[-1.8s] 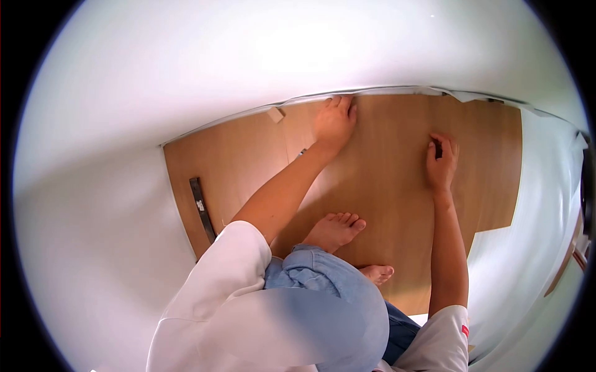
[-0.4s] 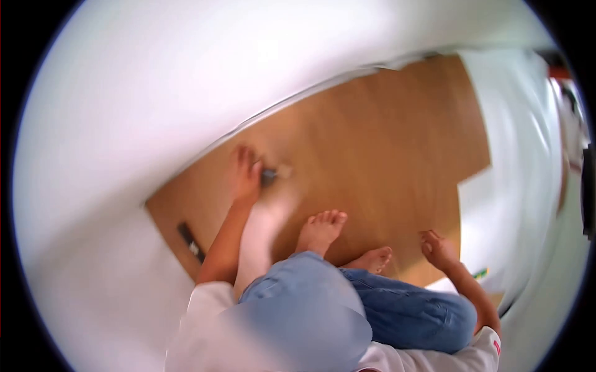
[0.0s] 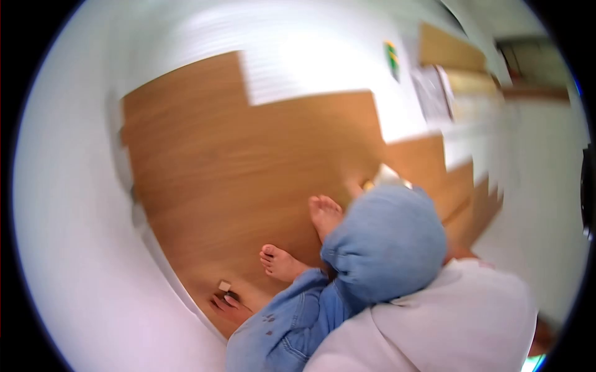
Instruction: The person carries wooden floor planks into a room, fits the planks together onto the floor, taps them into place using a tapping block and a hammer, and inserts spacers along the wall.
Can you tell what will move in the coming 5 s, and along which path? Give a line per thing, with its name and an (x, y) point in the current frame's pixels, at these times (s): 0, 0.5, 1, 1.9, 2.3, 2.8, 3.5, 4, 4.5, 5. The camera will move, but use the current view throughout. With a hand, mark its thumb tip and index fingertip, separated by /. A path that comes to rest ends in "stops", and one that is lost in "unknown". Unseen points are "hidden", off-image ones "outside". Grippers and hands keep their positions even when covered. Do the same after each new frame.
claw hammer: (382, 184) (386, 208) (386, 190) (406, 193) (486, 240) (510, 337) outside outside outside outside
white tapping block: (387, 177) (398, 190) (393, 186) (409, 186) (491, 243) (512, 343) outside outside outside hidden
left hand: (225, 295)/(211, 293) (233, 283)/(216, 280) (218, 275)/(201, 272) (219, 243)/(199, 216) (205, 357)/(154, 267) unknown
right hand: (392, 207)/(401, 192) (354, 211)/(359, 206) (316, 206)/(317, 204) (398, 203)/(414, 168) (497, 252)/(501, 223) (526, 347)/(512, 335) outside outside outside outside

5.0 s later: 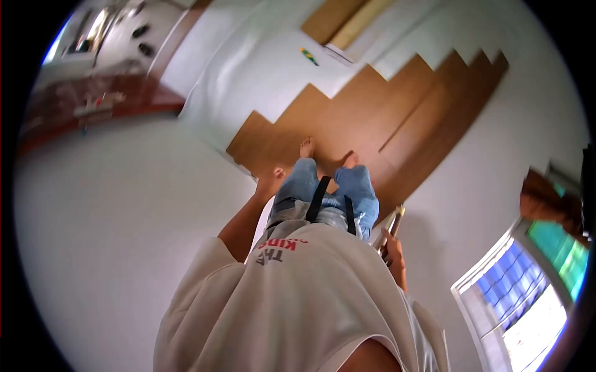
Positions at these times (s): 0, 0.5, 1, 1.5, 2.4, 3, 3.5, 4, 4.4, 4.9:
claw hammer: (390, 234) (438, 191) (416, 183) (425, 161) (411, 158) (405, 122) (387, 102) (380, 107) (379, 106) (377, 101)
white tapping block: (385, 238) (436, 197) (415, 190) (424, 173) (406, 169) (400, 130) (384, 108) (380, 112) (381, 110) (381, 107)
wooden floor plank: (359, 23) (359, 23) (359, 23) (359, 23) (359, 23) (359, 23) (359, 23) (348, 33) (337, 29) (349, 12)
left hand: (284, 173)/(282, 170) (310, 238)/(312, 238) (306, 242)/(307, 241) (327, 248)/(329, 248) (266, 196)/(268, 196) (281, 103)/(278, 104) (315, 45)/(314, 44) (338, 45)/(329, 43) (327, 30)/(319, 28) (324, 27)/(319, 23)
right hand: (385, 228)/(382, 238) (428, 188)/(434, 196) (406, 186)/(414, 186) (416, 167)/(422, 167) (400, 160)/(415, 155) (391, 123)/(408, 124) (377, 104)/(394, 106) (372, 110)/(388, 110) (373, 109)/(388, 109) (373, 102)/(383, 103)

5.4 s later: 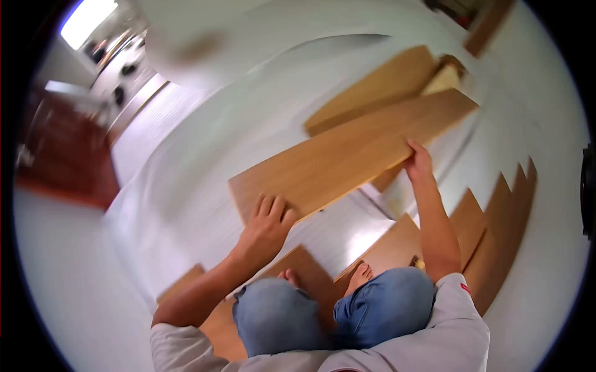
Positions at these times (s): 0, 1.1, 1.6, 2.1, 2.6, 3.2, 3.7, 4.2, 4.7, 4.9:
claw hammer: (418, 263) (418, 263) (418, 263) (407, 290) (378, 256) (263, 258) (231, 175) (227, 182) (194, 194) (191, 200)
white tapping block: hidden hidden hidden (413, 286) (382, 248) (243, 254) (172, 240) (160, 233) stops
wooden floor plank: (359, 151) (225, 162) (239, 147) (188, 191) stops
left hand: (277, 223)/(286, 212) (176, 236)/(164, 232) (179, 235)/(171, 232) (185, 256)/(180, 251) (251, 224)/(250, 212) (242, 242)/(242, 234) (165, 245)/(168, 244) (152, 238)/(151, 235) (157, 237)/(151, 237) (162, 239)/(151, 238)
right hand: (411, 137)/(402, 133) (252, 177)/(253, 180) (354, 278)/(362, 272) (395, 293)/(410, 301) (371, 271)/(380, 268) (265, 259)/(261, 247) (214, 198)/(211, 191) (201, 186)/(204, 187) (177, 204)/(178, 199) (177, 209)/(180, 207)

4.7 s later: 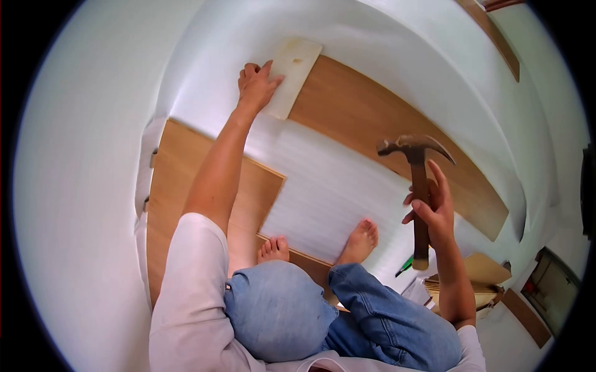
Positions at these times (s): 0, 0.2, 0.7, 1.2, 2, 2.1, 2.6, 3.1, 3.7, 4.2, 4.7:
claw hammer: (420, 191) (401, 172) (333, 84) (336, 89) (359, 66) (361, 87) (367, 139) (370, 150) (332, 123) (319, 114) (342, 114)
left hand: (281, 78)/(269, 61) (283, 88)/(269, 62) (280, 102)/(269, 64) (280, 101)/(268, 64) (279, 103)/(268, 66) (281, 103)/(266, 71) (272, 90)/(259, 83) (269, 89)/(267, 91) (280, 114)/(264, 85) (278, 122)/(265, 84) (279, 123)/(264, 84)
right hand: (417, 198)/(416, 179) (393, 169)/(390, 161) (327, 85)/(333, 80) (332, 91)/(335, 89) (359, 77)/(357, 86) (362, 99)/(358, 102) (365, 147)/(362, 151) (369, 157)/(365, 160) (333, 129)/(336, 139) (321, 118)/(331, 124) (341, 129)/(345, 131)

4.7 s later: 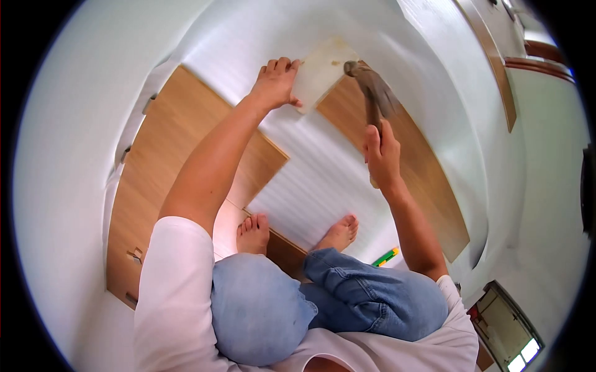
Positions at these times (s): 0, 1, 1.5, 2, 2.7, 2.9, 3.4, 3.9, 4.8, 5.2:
claw hammer: (373, 116) (347, 194) (347, 194) (347, 194) (347, 194) (347, 194) (347, 194) hidden hidden hidden
white tapping block: (321, 73) (309, 62) stops
wooden floor plank: (408, 153) (404, 153) (415, 152) (432, 150) (415, 186) (412, 187) (407, 187) (428, 218) (403, 193) (406, 194)
left hand: (298, 103)/(297, 62) (317, 93)/(313, 102) (347, 84)/(352, 100) (371, 86)/(384, 112) (415, 90)/(427, 119) (412, 93)/(425, 121) (394, 90)/(384, 117) (380, 109)/(368, 128) (363, 108)/(371, 130) (385, 111)/(401, 135)
right hand: (367, 130)/(368, 132) (407, 184)/(394, 181) (431, 189)/(424, 184) (444, 208)/(440, 204) (433, 245)/(430, 233) (432, 247)/(429, 234) (423, 244)/(418, 232) (415, 239)/(410, 228) (414, 238)/(409, 227) (423, 246)/(418, 232)

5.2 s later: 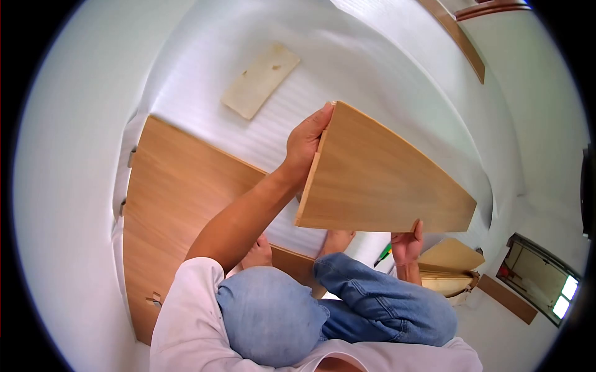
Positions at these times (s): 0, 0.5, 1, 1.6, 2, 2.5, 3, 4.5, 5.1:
wooden floor plank: (384, 175) (378, 184) (373, 182) (369, 180) (368, 181) (368, 180) (371, 178) (386, 167) (381, 169)
left hand: (326, 102)/(350, 118) (326, 122)/(308, 143) (304, 109)/(312, 131) (294, 119)/(295, 136) (309, 138)/(290, 155) (286, 137)/(282, 152) (305, 160)/(297, 172) (307, 127)/(332, 136) (311, 123)/(336, 140)
right hand: (422, 221)/(413, 209) (409, 220)/(401, 210) (406, 219)/(398, 211) (411, 218)/(402, 210) (408, 217)/(400, 209) (406, 216)/(399, 208) (405, 215)/(398, 207) (420, 211)/(413, 201) (422, 214)/(415, 203)

